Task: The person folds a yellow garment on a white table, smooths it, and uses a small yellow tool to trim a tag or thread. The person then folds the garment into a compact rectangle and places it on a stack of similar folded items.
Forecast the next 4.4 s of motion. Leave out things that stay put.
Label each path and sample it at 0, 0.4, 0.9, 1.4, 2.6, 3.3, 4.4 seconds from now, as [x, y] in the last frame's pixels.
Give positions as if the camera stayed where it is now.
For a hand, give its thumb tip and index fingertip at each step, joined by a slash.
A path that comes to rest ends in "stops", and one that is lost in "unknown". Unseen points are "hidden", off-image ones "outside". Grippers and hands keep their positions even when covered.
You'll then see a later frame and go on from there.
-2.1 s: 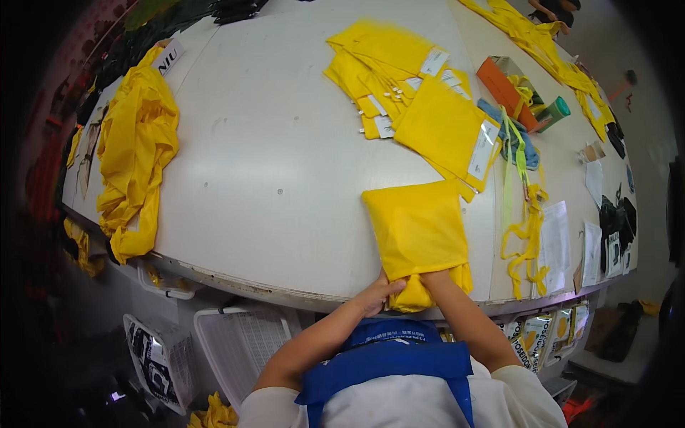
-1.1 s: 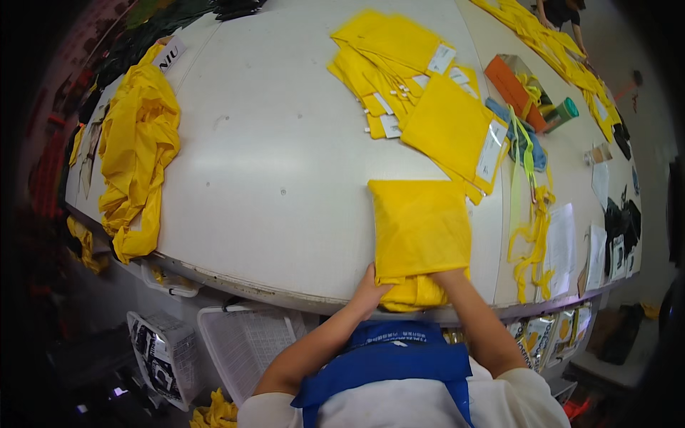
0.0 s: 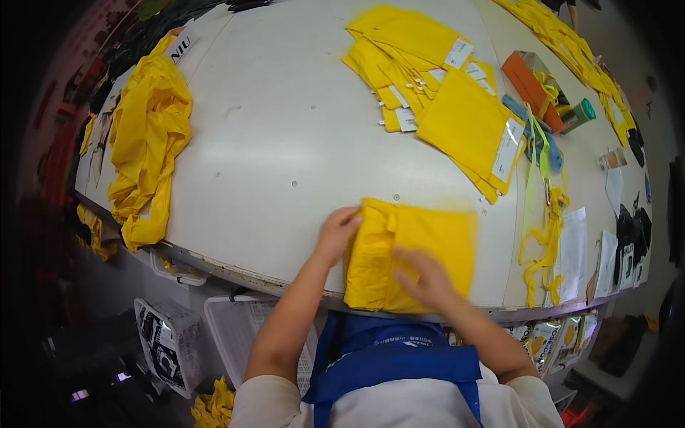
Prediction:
yellow zip pouch with printed label: [423, 257] [423, 285] [431, 287] [435, 292] [435, 290] [431, 291] [434, 284]
folded yellow garment: [370, 262] [398, 275] [409, 280] [408, 289] stops
left hand: [360, 223]/[357, 209] [384, 255]/[385, 248] [394, 257]/[389, 250] [406, 271]/[413, 266] [401, 241]/[398, 234] [408, 243]/[405, 243] [403, 244]/[401, 240]
right hand: [395, 276]/[396, 251] [426, 260]/[412, 222] [433, 263]/[422, 232] [437, 270]/[428, 247] [426, 251]/[426, 236] [429, 255]/[428, 238] [419, 235]/[431, 219]

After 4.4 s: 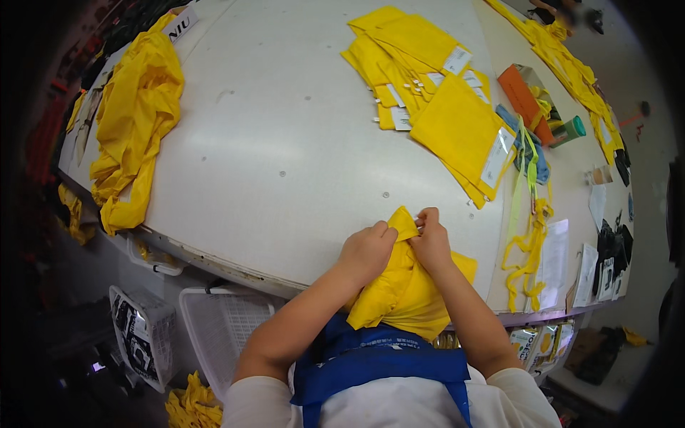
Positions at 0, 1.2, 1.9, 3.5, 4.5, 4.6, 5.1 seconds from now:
yellow zip pouch with printed label: [420, 284] [426, 246] [430, 248] [420, 256] [419, 252] [415, 255] [410, 254]
folded yellow garment: [387, 287] [389, 250] [387, 247] [405, 247] hidden hidden hidden
left hand: [389, 241]/[388, 237] [363, 263]/[357, 254] [370, 265]/[364, 246] [392, 252]/[386, 248] [422, 251]/[418, 249] [420, 249]/[415, 248] [406, 245]/[400, 243]
right hand: [405, 234]/[418, 219] [378, 284]/[373, 265] [381, 275]/[387, 243] [391, 305]/[390, 302] [405, 253]/[410, 229] [413, 248]/[418, 225] [392, 290]/[390, 283]

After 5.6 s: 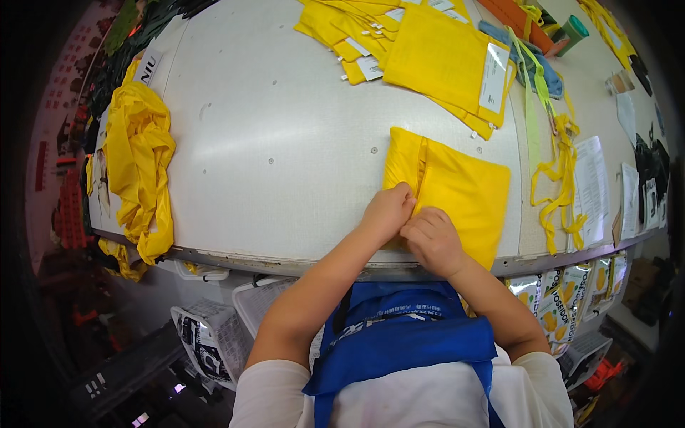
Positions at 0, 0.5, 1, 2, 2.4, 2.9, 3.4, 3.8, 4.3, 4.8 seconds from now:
yellow zip pouch with printed label: [447, 196] [451, 192] [451, 198] [472, 269] [464, 299] [464, 299] hidden hidden hidden hidden
yellow hooded rain jacket: [140, 166] [140, 166] [140, 166] [140, 166] [140, 166] [140, 166] [140, 166] [142, 173] [123, 174] [201, 187]
left hand: [411, 202]/[405, 200] [405, 243]/[398, 243] [426, 223]/[415, 184] [463, 388]/[500, 339] [440, 329]/[460, 306] [410, 421]/[436, 407] outside [151, 174]/[127, 172] [123, 162]/[125, 155] [180, 223]/[162, 215]
right hand: [411, 240]/[406, 233] [416, 215]/[414, 211] [456, 197]/[468, 171] [490, 361]/[522, 350] [474, 368]/[481, 369] [475, 309]/[476, 296] [351, 263]/[343, 244] [335, 222]/[334, 197] [342, 212]/[346, 192] [289, 136]/[291, 120]

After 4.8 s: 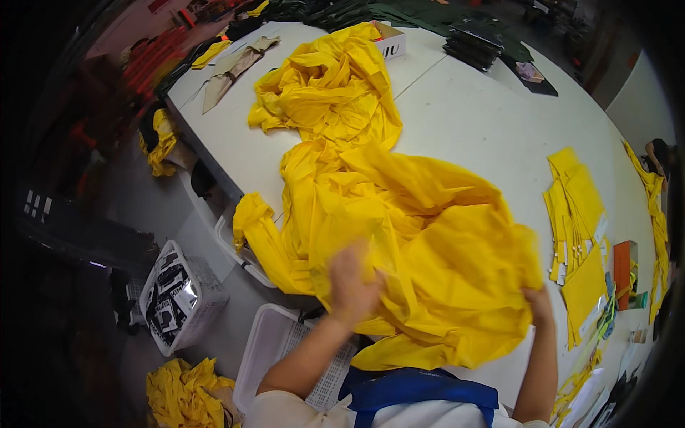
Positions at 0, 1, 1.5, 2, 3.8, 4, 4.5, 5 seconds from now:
yellow hooded rain jacket: [407, 251] [447, 282] [479, 272] [470, 167] [506, 235] [511, 237] [521, 243] [518, 254]
left hand: [383, 279]/[370, 253] [301, 284]/[307, 277] [348, 214]/[347, 188] [514, 343]/[528, 319] [397, 339]/[399, 316] [428, 353]/[430, 319] [438, 332]/[450, 330] [456, 337]/[460, 335]
right hand: [520, 292]/[519, 276] [485, 366]/[474, 357] [570, 281]/[574, 260] unknown

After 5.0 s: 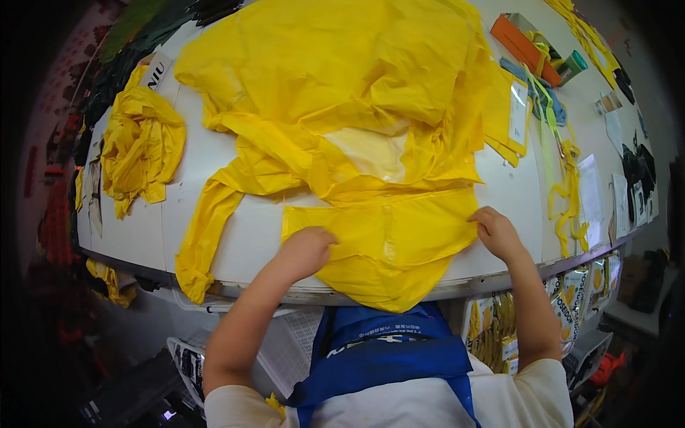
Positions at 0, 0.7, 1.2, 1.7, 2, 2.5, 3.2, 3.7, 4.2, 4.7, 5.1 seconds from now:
yellow hooded rain jacket: [348, 123] [374, 114] [367, 129] [365, 130] [362, 133] [359, 132] [345, 136] [347, 133] [344, 124] stops
red-handled thread snips: hidden [556, 146] [566, 140] [473, 198] [442, 205] [466, 198] [514, 205] stops
left hand: [330, 253]/[336, 246] [421, 206]/[419, 203] [418, 208]/[417, 200] [416, 208]/[416, 203] [406, 203]/[406, 202] [372, 216]/[366, 207] [344, 270]/[343, 259] [326, 242]/[320, 231] [403, 278]/[398, 244] [393, 281]/[403, 247] [393, 231]/[378, 204]
right hand: [477, 231]/[471, 223] [553, 156]/[554, 152] [567, 145]/[567, 144] [478, 207]/[470, 198] [443, 217]/[444, 199] [467, 208]/[469, 192] [475, 241]/[471, 231] [398, 296]/[399, 269] [383, 300]/[381, 267] [454, 245]/[452, 231] [410, 266]/[405, 257]

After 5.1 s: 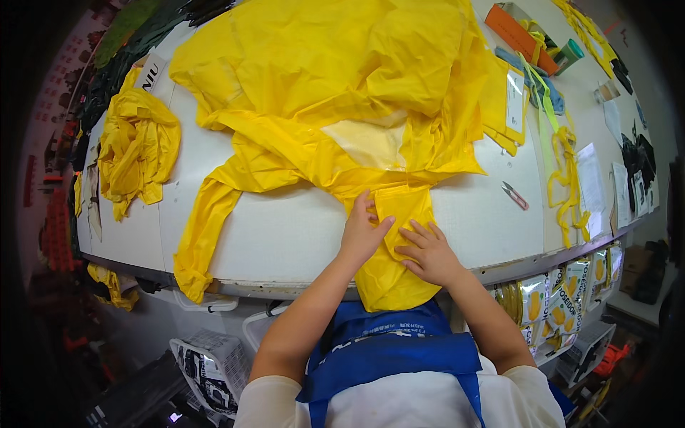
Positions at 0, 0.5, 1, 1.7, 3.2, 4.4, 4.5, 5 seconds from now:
yellow hooded rain jacket: [345, 118] [345, 123] [347, 122] [344, 122] [329, 104] [324, 98] stops
red-handled thread snips: [516, 196] [517, 191] [420, 196] [502, 198] stops
left hand: [392, 223]/[377, 196] [399, 206]/[394, 196] [401, 207]/[395, 204] [397, 241]/[405, 223] [389, 254]/[389, 236] [383, 217]/[384, 213] [383, 211]/[383, 208] [381, 203]/[381, 201]
right hand: [410, 259]/[404, 249] [517, 199]/[519, 188] [419, 207]/[423, 195] [469, 236]/[474, 210] [412, 251]/[406, 226] [426, 183]/[427, 179] [426, 183]/[428, 177] [406, 203]/[400, 188]

